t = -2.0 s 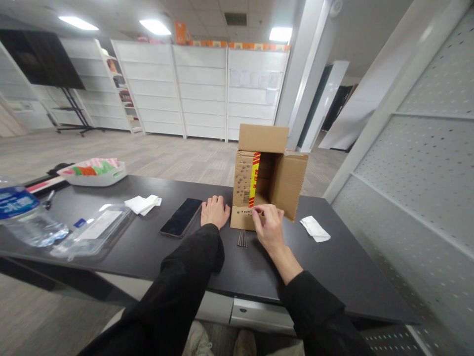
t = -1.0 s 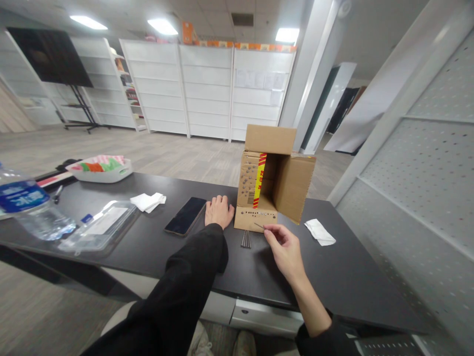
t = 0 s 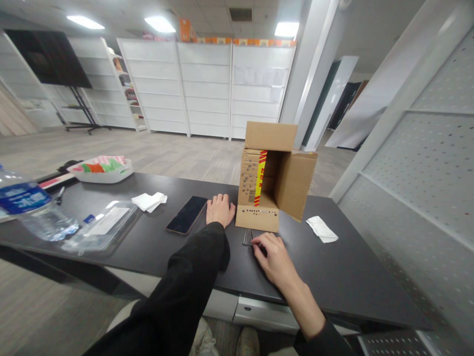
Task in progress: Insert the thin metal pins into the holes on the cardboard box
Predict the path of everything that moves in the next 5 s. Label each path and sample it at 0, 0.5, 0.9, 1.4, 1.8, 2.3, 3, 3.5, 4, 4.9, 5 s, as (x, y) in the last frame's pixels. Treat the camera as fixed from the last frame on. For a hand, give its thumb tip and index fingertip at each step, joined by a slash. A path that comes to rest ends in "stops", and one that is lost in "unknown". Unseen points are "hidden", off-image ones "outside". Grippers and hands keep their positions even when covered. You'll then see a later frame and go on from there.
right hand: (256, 245)/(252, 247) (256, 246)/(251, 246) (255, 246)/(250, 247) (256, 245)/(250, 247) (258, 240)/(254, 241) (265, 215)/(264, 212) (263, 212)/(261, 212) stops

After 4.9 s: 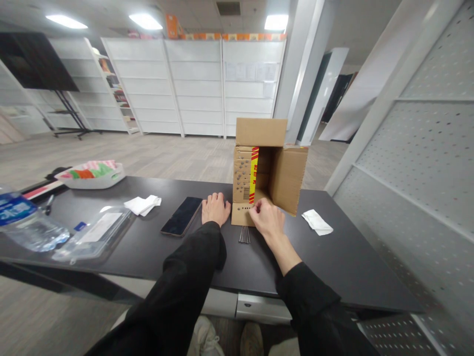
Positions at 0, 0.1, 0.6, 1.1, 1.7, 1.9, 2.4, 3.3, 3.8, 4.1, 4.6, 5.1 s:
thin metal pin: (251, 209) (251, 209) (251, 208) (251, 208) (253, 206) (255, 208) (254, 222) (251, 234) stops
right hand: (256, 208)/(257, 208) (255, 208)/(257, 208) (254, 208)/(256, 208) (255, 207)/(254, 205) (259, 207)/(256, 206) (260, 208)/(258, 207) (261, 223)/(258, 222) (256, 239)/(252, 239) (255, 243)/(250, 244) (255, 243)/(250, 245) (255, 244)/(251, 245) (260, 225)/(258, 225)

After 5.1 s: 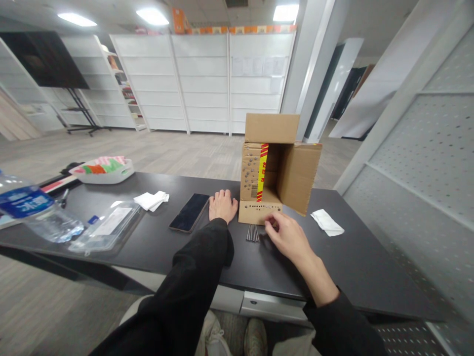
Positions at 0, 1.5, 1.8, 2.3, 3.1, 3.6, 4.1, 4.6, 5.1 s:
right hand: (268, 223)/(266, 224) (268, 208)/(267, 208) (268, 208)/(268, 208) (268, 208)/(268, 209) (267, 207)/(267, 209) (266, 208)/(267, 208) (267, 208)/(266, 206) stops

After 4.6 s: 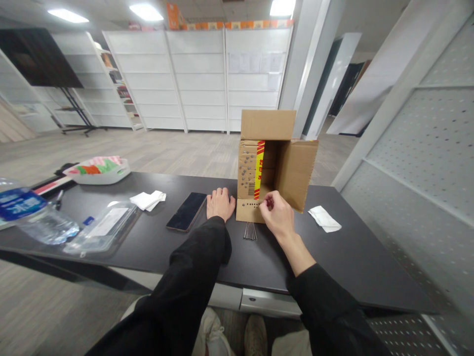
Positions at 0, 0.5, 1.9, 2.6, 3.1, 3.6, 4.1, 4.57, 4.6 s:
thin metal pin: (261, 203) (260, 201) (257, 233) stops
right hand: (266, 203)/(264, 201) (267, 203)/(263, 202) (263, 238)/(258, 239) (261, 239)/(255, 241) (261, 239)/(254, 241) (261, 240)/(254, 240) stops

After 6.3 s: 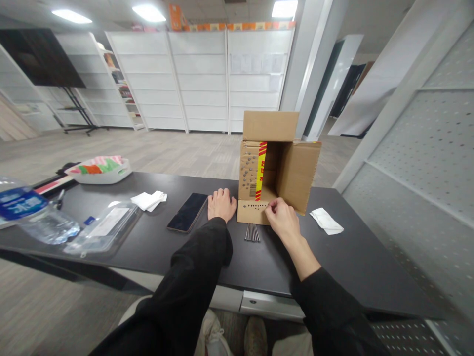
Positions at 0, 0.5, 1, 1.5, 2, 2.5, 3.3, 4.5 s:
right hand: (270, 208)/(270, 207) (270, 206)/(270, 207) (270, 207)/(270, 207) (270, 208)/(270, 209) (270, 207)/(270, 209) (270, 207)/(269, 206) (268, 207)/(267, 207) (272, 219)/(268, 218)

